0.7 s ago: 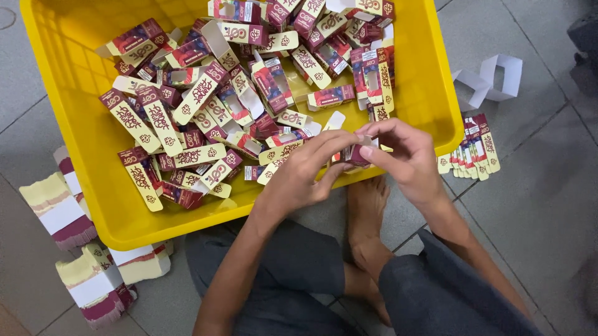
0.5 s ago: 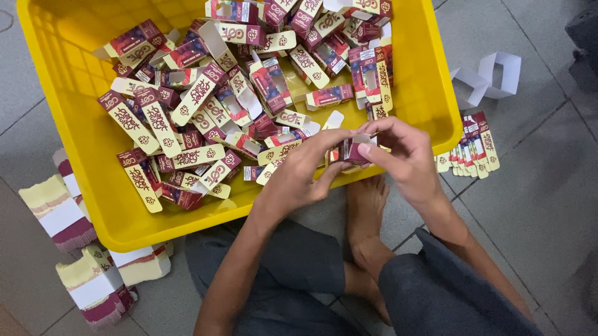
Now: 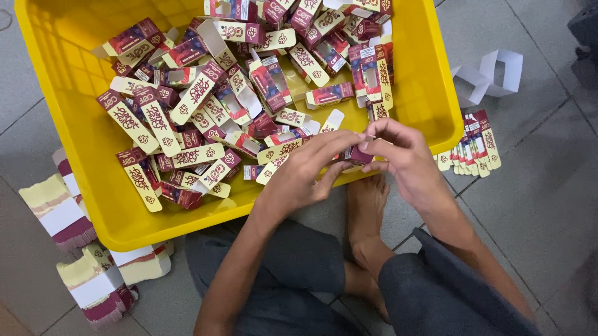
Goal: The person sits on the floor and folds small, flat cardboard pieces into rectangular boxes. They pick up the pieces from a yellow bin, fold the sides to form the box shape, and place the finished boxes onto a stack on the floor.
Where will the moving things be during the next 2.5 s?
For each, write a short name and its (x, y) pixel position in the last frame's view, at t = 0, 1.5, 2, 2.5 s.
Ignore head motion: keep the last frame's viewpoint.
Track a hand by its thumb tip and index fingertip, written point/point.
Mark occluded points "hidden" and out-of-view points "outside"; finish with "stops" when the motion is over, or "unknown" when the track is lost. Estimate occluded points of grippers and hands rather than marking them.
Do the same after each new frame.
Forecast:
left hand: (342, 163)/(361, 137) (346, 157)/(349, 128) (350, 164)/(356, 141) (347, 171)/(353, 145)
right hand: (359, 142)/(363, 137) (362, 144)/(361, 131) (371, 140)/(365, 133) (388, 149)/(372, 137)

